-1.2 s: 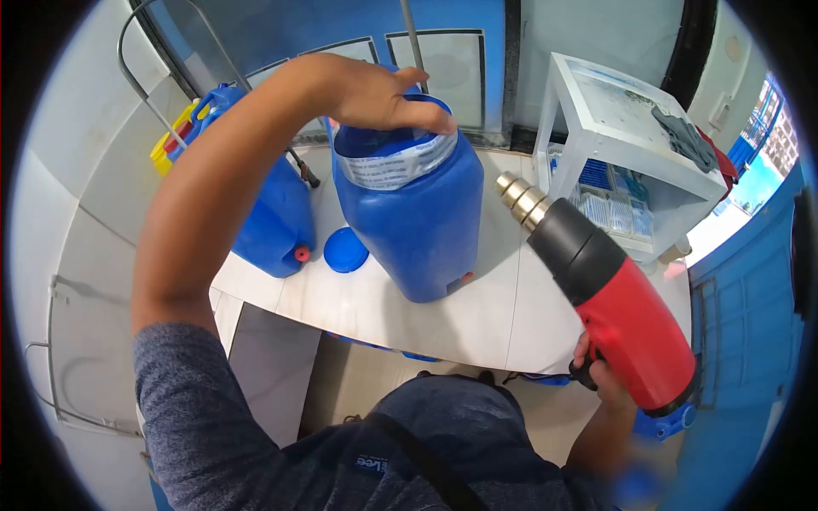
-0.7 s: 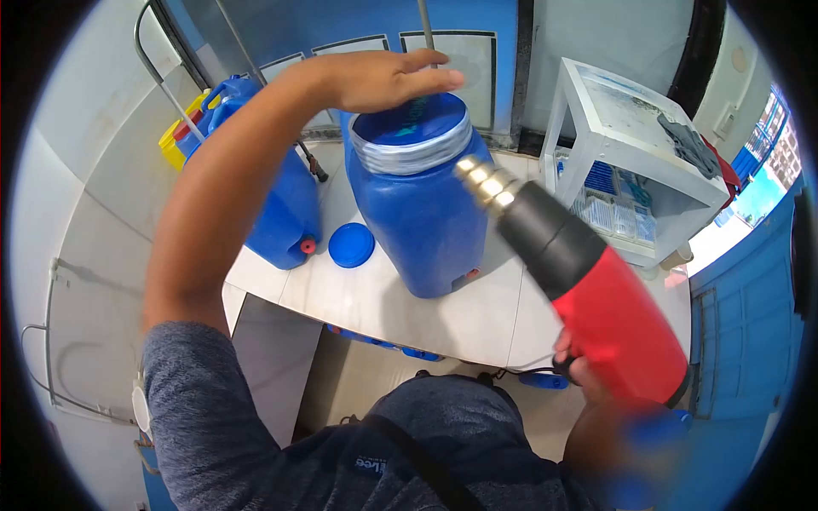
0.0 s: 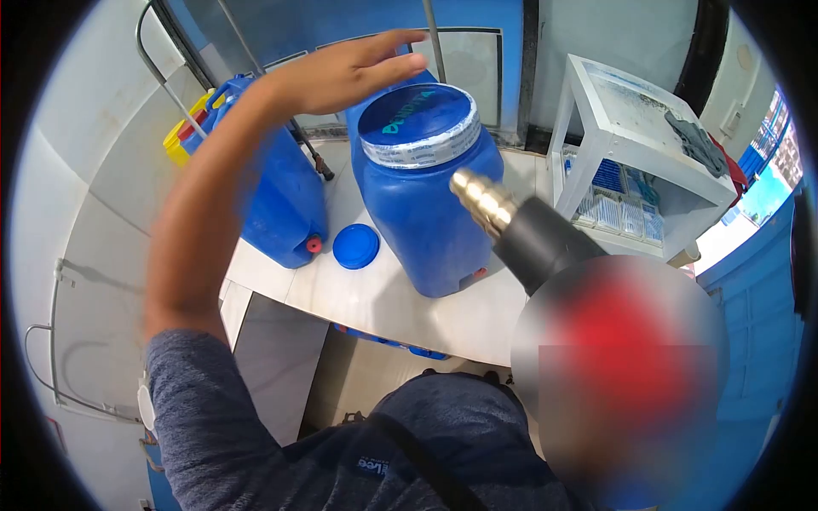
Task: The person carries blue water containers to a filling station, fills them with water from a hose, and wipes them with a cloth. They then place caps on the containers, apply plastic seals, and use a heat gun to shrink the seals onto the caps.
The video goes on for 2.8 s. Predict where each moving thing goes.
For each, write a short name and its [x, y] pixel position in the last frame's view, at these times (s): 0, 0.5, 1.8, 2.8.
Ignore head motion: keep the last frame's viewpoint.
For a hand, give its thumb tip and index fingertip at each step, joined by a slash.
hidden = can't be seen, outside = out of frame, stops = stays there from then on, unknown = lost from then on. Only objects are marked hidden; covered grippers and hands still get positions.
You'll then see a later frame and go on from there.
red and black heat gun: [591, 294] [617, 284] [718, 186] [633, 90]
white printed plastic seal band: [422, 152] [426, 160] [442, 153] [438, 157]
left hand: [418, 71]/[410, 62] [462, 77]/[420, 84] [424, 177]/[421, 65] [426, 168]/[409, 51]
right hand: [585, 365]/[575, 331] [588, 359]/[579, 325] [724, 230]/[703, 201] [474, 82]/[471, 82]

